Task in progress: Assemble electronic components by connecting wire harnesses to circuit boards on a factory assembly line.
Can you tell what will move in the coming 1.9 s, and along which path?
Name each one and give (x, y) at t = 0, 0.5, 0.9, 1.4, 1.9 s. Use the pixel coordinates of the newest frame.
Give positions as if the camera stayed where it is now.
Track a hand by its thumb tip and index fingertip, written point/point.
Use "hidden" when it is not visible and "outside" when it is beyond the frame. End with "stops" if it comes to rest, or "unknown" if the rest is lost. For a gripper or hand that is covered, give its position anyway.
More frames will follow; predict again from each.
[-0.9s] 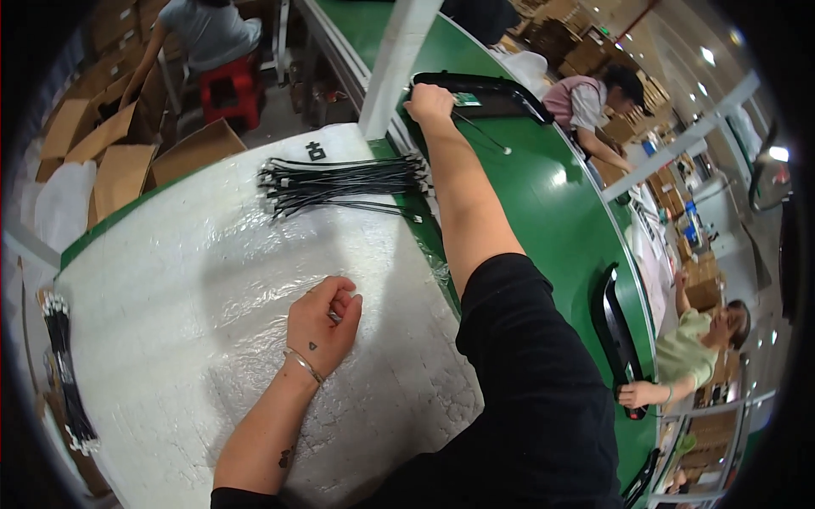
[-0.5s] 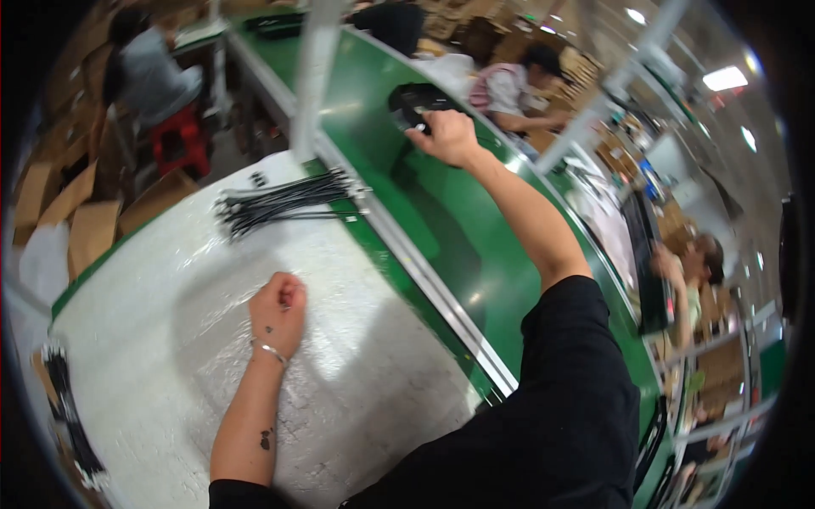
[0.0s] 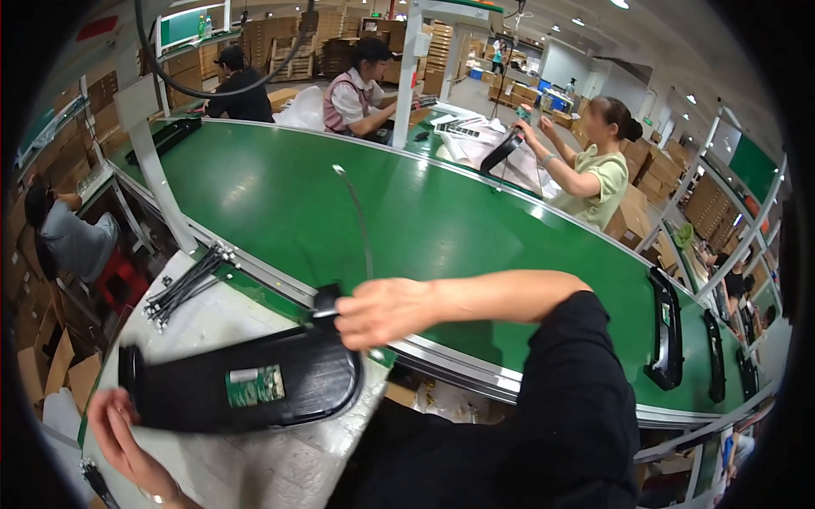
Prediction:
black plastic housing with green circuit board: (242, 379) (255, 428) (244, 424) stops
black wire harness with white connector: (360, 227) (327, 273) (323, 310) (347, 342) (347, 342)
left hand: (119, 406)/(125, 391) (276, 482)/(278, 471) (268, 392)/(273, 389) (273, 401)/(271, 397) (276, 400)/(271, 400)
right hand: (362, 344)/(367, 328) (287, 350)/(289, 340) (271, 382)/(267, 368) (296, 401)/(285, 392) (290, 396)/(292, 389)

